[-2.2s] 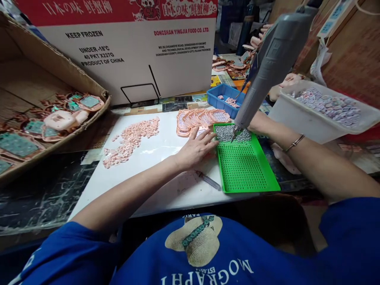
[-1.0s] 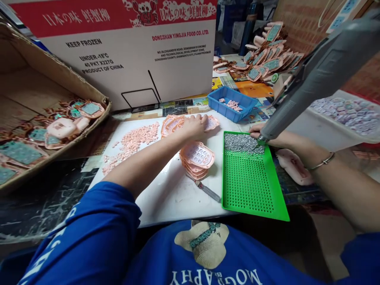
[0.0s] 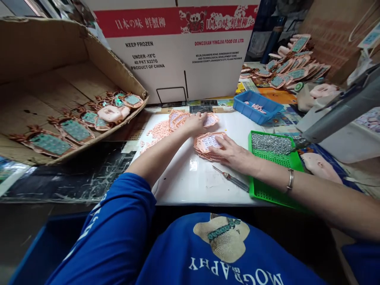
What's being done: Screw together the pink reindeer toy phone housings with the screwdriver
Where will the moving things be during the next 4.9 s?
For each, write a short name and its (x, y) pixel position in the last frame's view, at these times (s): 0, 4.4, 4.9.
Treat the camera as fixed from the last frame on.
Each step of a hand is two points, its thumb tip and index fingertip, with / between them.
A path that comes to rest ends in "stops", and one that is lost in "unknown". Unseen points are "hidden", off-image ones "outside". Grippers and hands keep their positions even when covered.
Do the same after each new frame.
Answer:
green screw tray: (276, 168) (285, 126) (284, 145)
stack of pink keypad faceplates: (209, 146) (201, 138) (201, 138)
left hand: (211, 129)/(207, 114) (256, 116)/(247, 119) (271, 124)/(265, 121)
right hand: (215, 157)/(208, 150) (323, 94)/(323, 88) (331, 160)/(318, 160)

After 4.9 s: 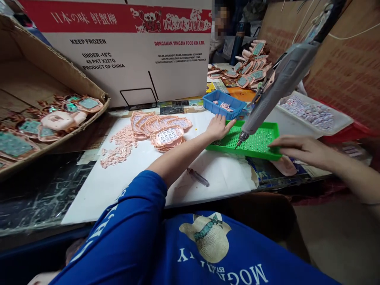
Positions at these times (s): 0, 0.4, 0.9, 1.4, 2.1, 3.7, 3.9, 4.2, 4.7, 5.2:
green screw tray: (245, 139) (225, 148) (220, 141) (216, 139) stops
pink reindeer toy phone: (57, 120) (57, 120) (57, 120) (57, 120) (57, 120) (89, 110) (118, 111) (148, 122) (167, 135) (166, 136)
left hand: (234, 121)/(230, 118) (234, 127)/(239, 125) (205, 116)/(210, 120) (166, 161)/(169, 159) (158, 170)/(163, 169) (75, 108)/(50, 99) (120, 112)/(95, 98) (150, 118)/(130, 102) (123, 131)/(116, 127) (125, 132)/(121, 128)
right hand: (276, 149)/(269, 149) (238, 176)/(238, 177) (222, 162)/(217, 159) (224, 161)/(216, 167) (206, 131)/(207, 127) (130, 132)/(126, 111) (123, 131)/(123, 103) (149, 135)/(151, 113) (175, 143)/(154, 126) (172, 144)/(156, 129)

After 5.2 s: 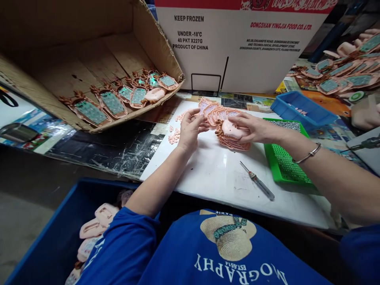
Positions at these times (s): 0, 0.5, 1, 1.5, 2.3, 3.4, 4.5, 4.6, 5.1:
gray electric screwdriver: (369, 142) (369, 142) (369, 142) (369, 142) (369, 142) hidden (366, 102) (365, 102) (362, 100)
pink reindeer toy phone: (233, 129) (237, 154) (238, 165) (234, 167) (249, 184) (239, 180) (267, 185) stops
left hand: (206, 116)/(199, 111) (239, 160)/(235, 151) (240, 177)/(234, 162) (240, 177)/(241, 158) (247, 190)/(247, 175) (237, 163)/(240, 166) (278, 175)/(264, 167) stops
right hand: (236, 140)/(224, 120) (235, 171)/(231, 140) (234, 186)/(233, 147) (240, 187)/(240, 153) (255, 182)/(251, 176) unknown

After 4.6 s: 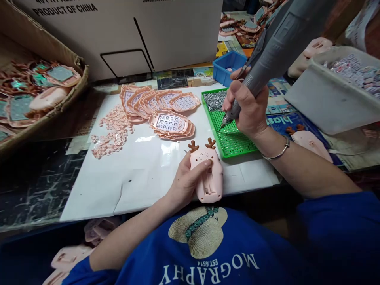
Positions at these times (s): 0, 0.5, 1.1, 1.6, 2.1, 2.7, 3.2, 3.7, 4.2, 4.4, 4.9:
gray electric screwdriver: (279, 48) (275, 45) (301, 64) (291, 57) (348, 50) (335, 46) (304, 16) hidden outside (288, 5) (312, 111)
pink reindeer toy phone: (207, 174) (207, 173) (207, 174) (207, 176) (200, 178) (177, 193) (174, 198) (174, 198) (174, 198) (174, 198) (183, 209)
small manual screwdriver: (204, 193) (204, 193) (204, 193) (204, 193) (204, 193) (204, 193) (204, 193) (292, 146) hidden hidden hidden
left hand: (212, 159)/(206, 153) (213, 158)/(206, 152) (212, 160)/(206, 150) (213, 161)/(206, 152) (205, 165)/(188, 139) (189, 177)/(197, 164) (176, 178)/(183, 173) (175, 172)/(173, 165) (199, 176)/(199, 173) (203, 186)/(204, 182) (195, 189)/(199, 187)
right hand: (230, 82)/(235, 79) (227, 80)/(233, 78) (235, 106)/(238, 98) (208, 127)/(217, 123) unknown

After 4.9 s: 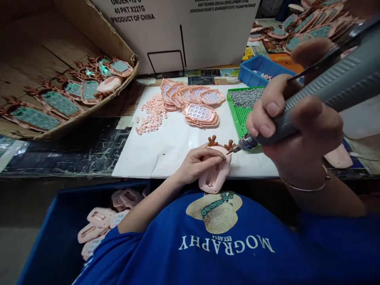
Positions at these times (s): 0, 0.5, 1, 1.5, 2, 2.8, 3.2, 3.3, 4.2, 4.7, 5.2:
gray electric screwdriver: (330, 91) (320, 98) (316, 99) (291, 97) (314, 83) (314, 50) (306, 52) (304, 55) (325, 91) (323, 87) (340, 76)
pink reindeer toy phone: (215, 169) (215, 168) (217, 172) (219, 174) (220, 178) (224, 142) (223, 142) (223, 141) (220, 139) (221, 141) (218, 146)
left hand: (223, 158)/(224, 160) (223, 160)/(225, 160) (225, 164)/(224, 142) (229, 166)/(228, 142) (233, 164)/(233, 152) (230, 137)/(227, 133) (228, 137)/(225, 132) (227, 137)/(225, 131) (223, 133)/(222, 127) (227, 135)/(223, 130) (225, 154)/(215, 130)

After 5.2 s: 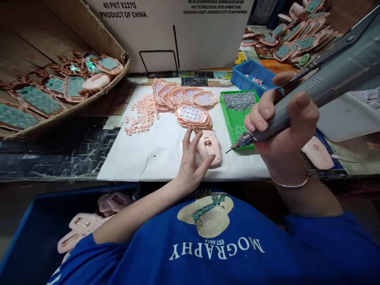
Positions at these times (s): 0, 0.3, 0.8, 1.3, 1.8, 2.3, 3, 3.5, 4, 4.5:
gray electric screwdriver: (321, 83) (309, 91) (307, 113) (303, 110) (277, 118) (283, 122) (302, 52) (295, 65) (338, 32) (311, 93)
pink reindeer toy phone: (209, 148) (207, 145) (207, 145) (207, 145) (208, 147) (211, 146) (217, 149) (213, 160) (212, 195) (194, 139)
left hand: (215, 156)/(206, 132) (226, 160)/(229, 162) (218, 160)/(219, 160) (220, 163)/(223, 161) (216, 164)/(214, 150) (214, 162)/(213, 159) (217, 153)/(205, 121) (210, 160)/(203, 136) (206, 184)/(213, 181) (197, 138)/(203, 133)
right hand: (292, 90)/(279, 80) (286, 107)/(267, 90) unknown

